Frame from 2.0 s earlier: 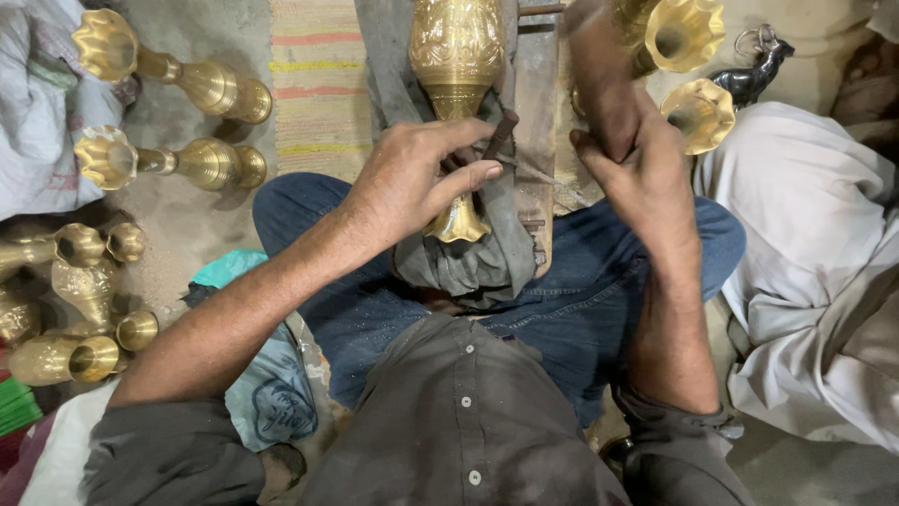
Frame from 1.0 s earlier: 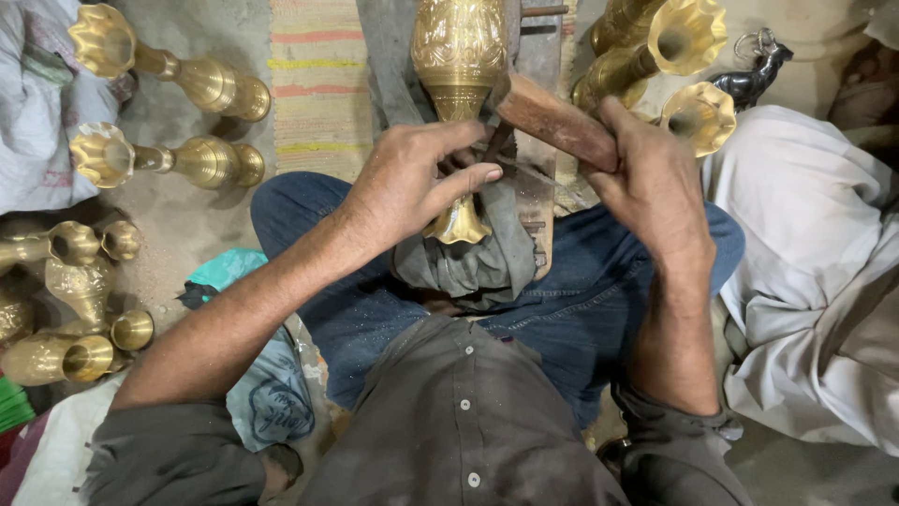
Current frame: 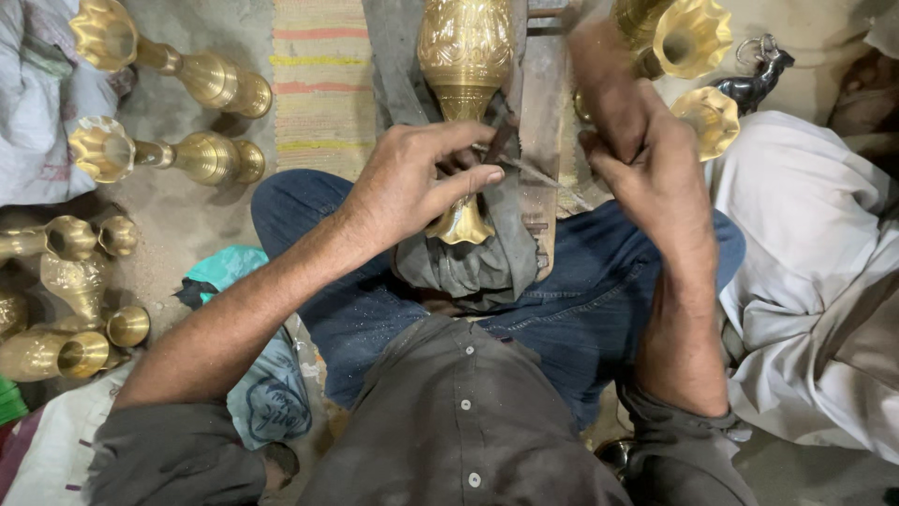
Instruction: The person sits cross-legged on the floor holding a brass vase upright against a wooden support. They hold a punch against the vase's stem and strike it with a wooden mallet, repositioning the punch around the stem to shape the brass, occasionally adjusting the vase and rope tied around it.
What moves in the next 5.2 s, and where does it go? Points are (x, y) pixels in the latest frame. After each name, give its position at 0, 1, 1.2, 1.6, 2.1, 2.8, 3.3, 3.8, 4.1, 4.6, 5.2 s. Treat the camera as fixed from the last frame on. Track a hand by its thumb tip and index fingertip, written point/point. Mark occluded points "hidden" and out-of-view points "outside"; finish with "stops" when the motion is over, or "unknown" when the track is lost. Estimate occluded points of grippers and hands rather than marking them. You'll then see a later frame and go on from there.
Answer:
wooden mallet: (610, 87) (616, 95) (584, 119) (577, 127) (574, 120) (590, 107) (601, 95) (609, 65) (578, 106) (593, 93) (598, 88)
left hand: (495, 180)/(486, 140) (496, 173)/(489, 133) (495, 176)/(491, 137) (497, 177)/(490, 138) (495, 175)/(486, 139) (495, 174)/(489, 136) (495, 173)/(488, 136) (491, 171)/(487, 132) (495, 170)/(488, 146) (500, 167)/(493, 148) (504, 167)/(505, 131)
right hand: (589, 147)/(621, 117) (614, 158)/(630, 104) (604, 163)/(628, 119) (594, 167)/(614, 140) (596, 162)/(614, 128) (611, 140)/(622, 101) (621, 141)/(640, 97) (608, 143)/(631, 74) (621, 141)/(636, 102) (632, 124)/(642, 79) (637, 114)/(649, 72)

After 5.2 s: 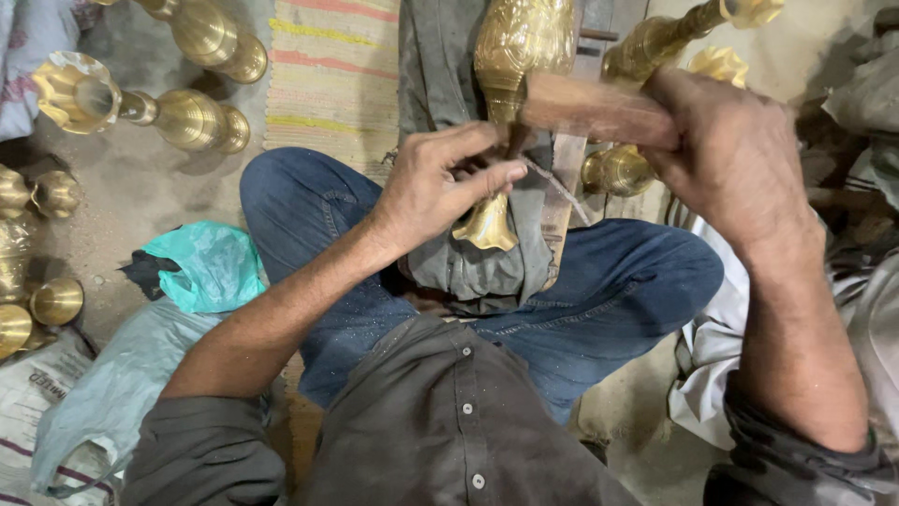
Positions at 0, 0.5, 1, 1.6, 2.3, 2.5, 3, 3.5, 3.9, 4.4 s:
wooden mallet: (610, 114) (611, 106) (633, 68) (603, 96) (589, 89) (583, 93) (484, 270) (485, 233) (619, 112) (598, 77)
metal punch: (515, 142) (519, 141) (521, 140) (510, 143) (503, 141) (502, 144) (390, 127) (437, 133) (474, 139) (481, 142)
thin rope: (549, 177) (549, 177) (549, 177) (549, 177) (549, 177) (549, 177) (511, 155) (530, 169) (552, 184) (552, 184)
left hand: (516, 177)/(518, 142) (518, 175)/(520, 144) (519, 177)/(521, 144) (516, 174)/(514, 144) (511, 176)/(505, 145) (512, 178)/(506, 149) (419, 148)/(410, 117) (456, 160)/(452, 126) (485, 171)/(475, 131) (491, 174)/(480, 130)
right hand: (641, 144)/(660, 107) (655, 145)/(670, 103) (641, 125)/(669, 86) (642, 121)/(654, 76) (644, 106)/(645, 62) (635, 107)/(636, 69) (525, 278)/(524, 220) (502, 260)/(521, 235) (597, 176)/(633, 125) (638, 98)/(649, 69)

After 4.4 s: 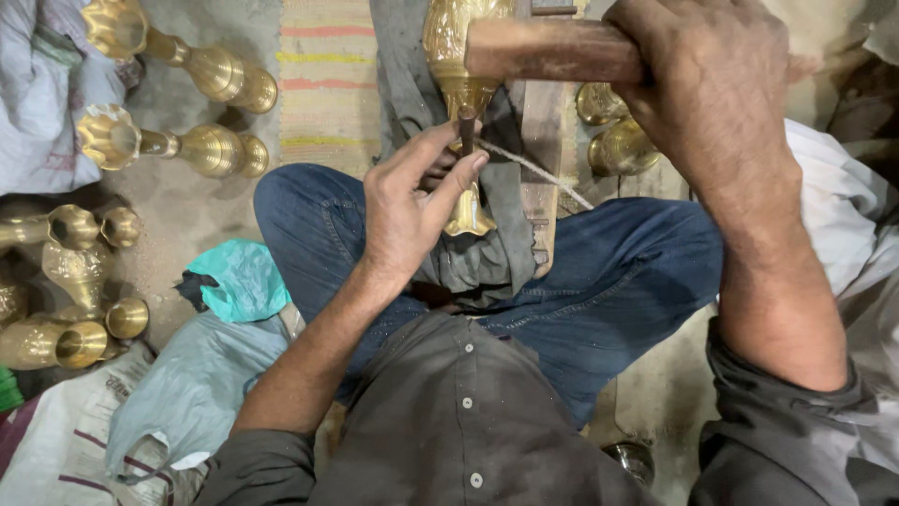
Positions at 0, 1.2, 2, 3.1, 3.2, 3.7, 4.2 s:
wooden mallet: (576, 52) (560, 99) (571, 49) (568, 59) (553, 97) (556, 71) (569, 47)
right hand: (623, 67)/(626, 35) (596, 118)/(610, 65) (587, 112)/(605, 55) (591, 111)/(603, 69) (590, 109)/(602, 64) (584, 104)/(599, 60) (582, 115)/(590, 62)

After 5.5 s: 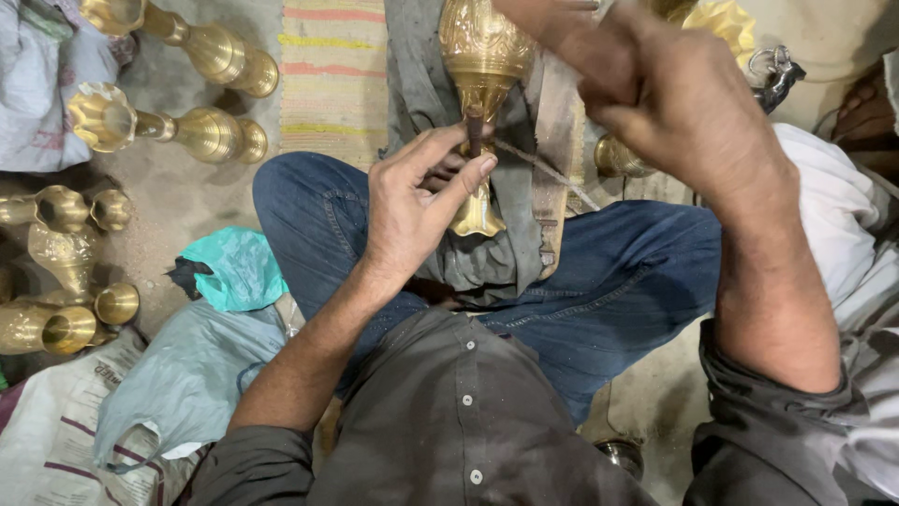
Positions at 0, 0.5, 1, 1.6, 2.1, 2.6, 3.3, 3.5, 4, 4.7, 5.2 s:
wooden mallet: (579, 42) (560, 90) (558, 82) (559, 60) (566, 48) (568, 84) (577, 93) (571, 95) (624, 113) (604, 162) (561, 210)
metal punch: (475, 136) (475, 138) (475, 136) (475, 134) (468, 134) (488, 136) (488, 128) (487, 133) (387, 102) (476, 114) (507, 121)
thin rope: (541, 166) (541, 166) (541, 166) (541, 166) (541, 166) (541, 166) (541, 166) (541, 166) (511, 148) (532, 156) (556, 175)
left hand: (487, 166)/(476, 138) (486, 163)/(473, 134) (487, 162)/(476, 134) (485, 162)/(476, 131) (481, 167)/(470, 136) (493, 168)/(482, 131) (494, 166)/(475, 138) (493, 169)/(470, 140) (422, 125)/(408, 92) (492, 142)/(494, 102) (506, 154)/(503, 106)
right hand: (599, 110)/(601, 48) (600, 109)/(613, 59) (599, 99)/(608, 47) (603, 84)/(610, 36) (597, 101)/(603, 58) (601, 127)/(614, 82) (601, 143)/(618, 101) (604, 149)/(626, 103) (618, 169)/(649, 139) (571, 199)/(591, 169) (544, 229)/(575, 215)

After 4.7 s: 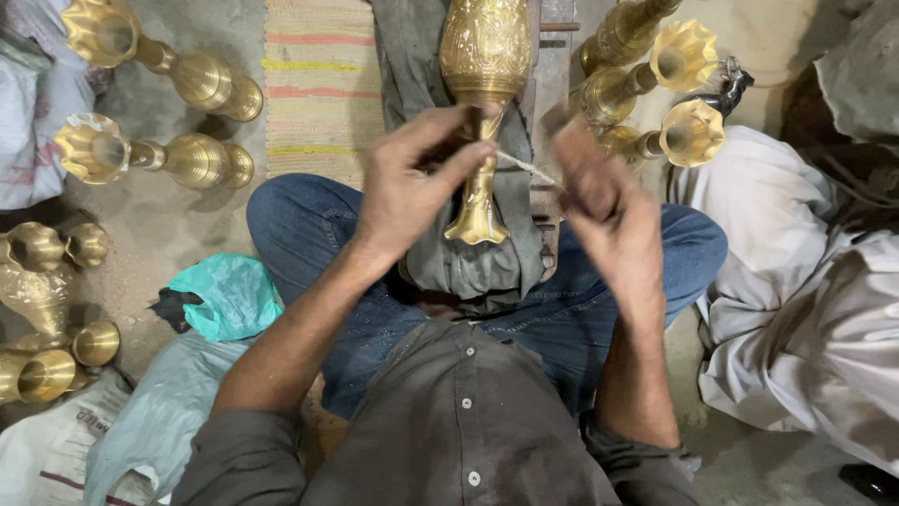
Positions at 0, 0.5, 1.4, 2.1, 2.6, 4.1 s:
wooden mallet: (587, 169) (549, 216) (630, 98) (594, 150) (609, 156) (646, 162)
metal punch: (466, 129) (496, 134) (517, 130) (530, 131) (528, 137) (541, 148)
thin rope: (525, 166) (551, 184) stops
left hand: (484, 155)/(483, 117) (497, 166)/(490, 121) (510, 164)/(509, 127) (520, 169)/(523, 133) (520, 171)/(524, 134) (525, 178)/(534, 142)
right hand: (559, 205)/(575, 176) (535, 235)/(562, 220) (610, 174)/(631, 141) (600, 194)/(622, 162) (607, 194)/(633, 170) (617, 198)/(644, 161)

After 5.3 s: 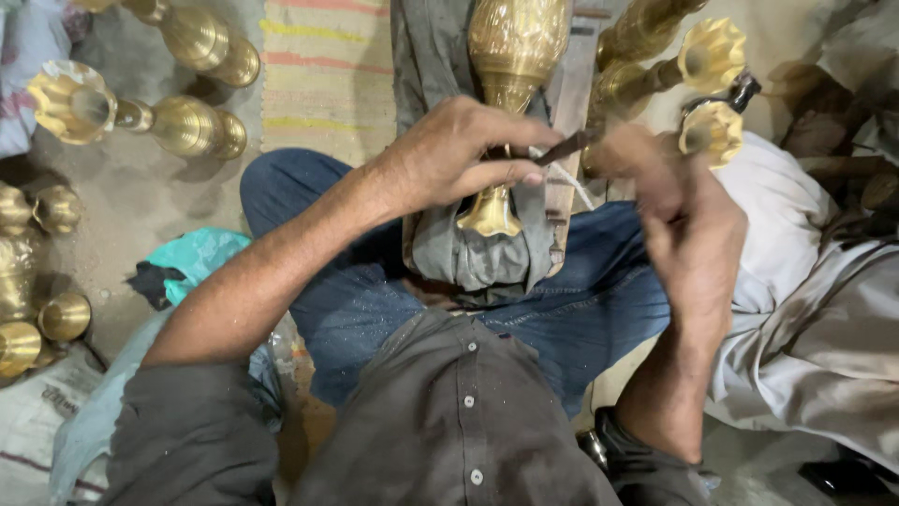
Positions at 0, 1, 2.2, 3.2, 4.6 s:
wooden mallet: (643, 169) (715, 169) (804, 173) (754, 173) (687, 186)
metal punch: (559, 150) (565, 165) (571, 171) (578, 181) (551, 182)
left hand: (536, 184)/(558, 146) (542, 192)/(570, 153) (551, 200)/(581, 159) (554, 207)/(586, 173) (528, 206)/(555, 168)
right hand: (644, 194)/(674, 176) (670, 189)/(707, 165) (705, 199)/(759, 180) (701, 204)/(741, 185) (679, 198)/(712, 178)

